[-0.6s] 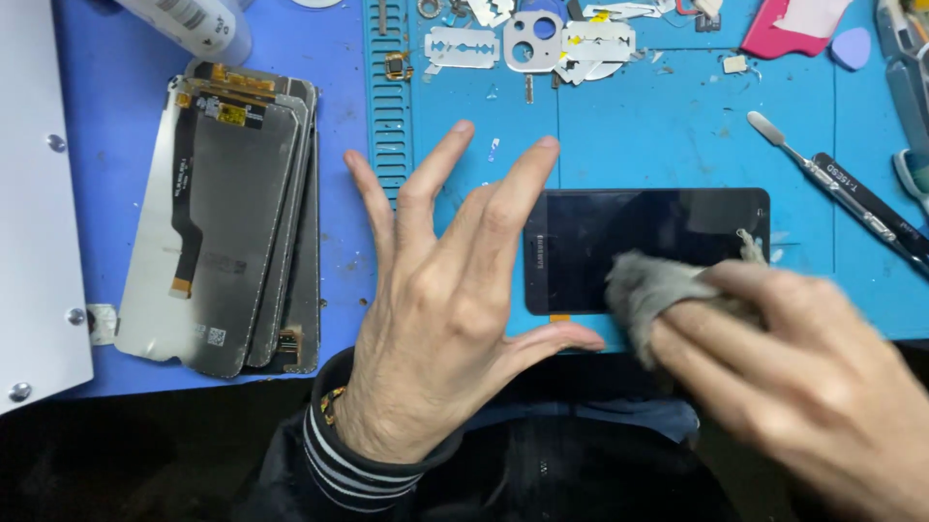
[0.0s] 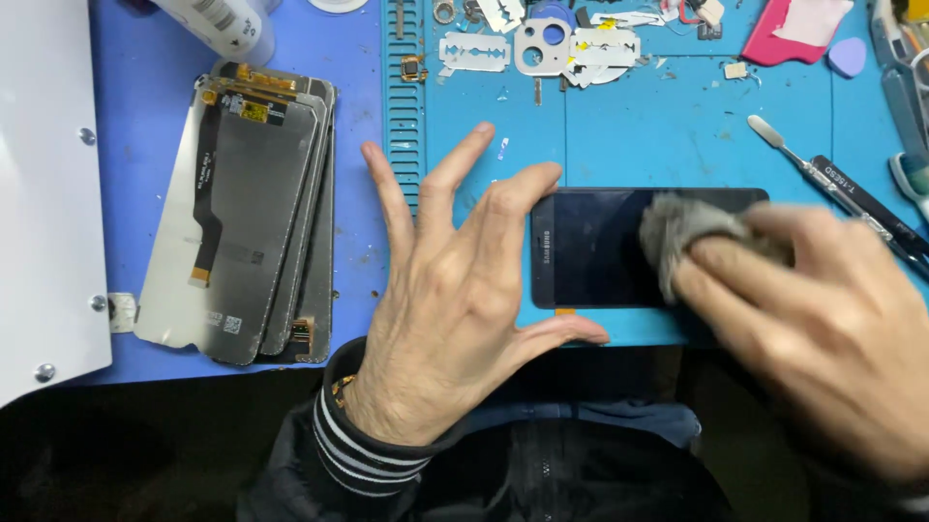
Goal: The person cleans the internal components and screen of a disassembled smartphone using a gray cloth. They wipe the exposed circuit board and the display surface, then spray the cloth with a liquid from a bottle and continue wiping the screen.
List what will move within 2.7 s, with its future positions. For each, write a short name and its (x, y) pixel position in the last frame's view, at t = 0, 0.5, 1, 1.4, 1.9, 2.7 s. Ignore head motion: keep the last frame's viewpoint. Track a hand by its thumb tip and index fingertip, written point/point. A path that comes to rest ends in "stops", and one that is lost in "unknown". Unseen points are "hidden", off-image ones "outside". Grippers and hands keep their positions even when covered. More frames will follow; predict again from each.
gray cleaning cloth: (688, 236) (655, 283) (613, 282) (653, 220) (662, 225) (613, 217)
left hand: (607, 342)/(534, 167) (591, 327)/(544, 162) (582, 338)/(526, 151) (580, 332)/(525, 167) (582, 338)/(531, 169) (581, 352)/(534, 169)
right hand: (684, 289)/(669, 265) (682, 324)/(652, 294) (641, 331)/(620, 295) (652, 275)/(634, 251) (659, 285)/(644, 259) (624, 280)/(614, 263)

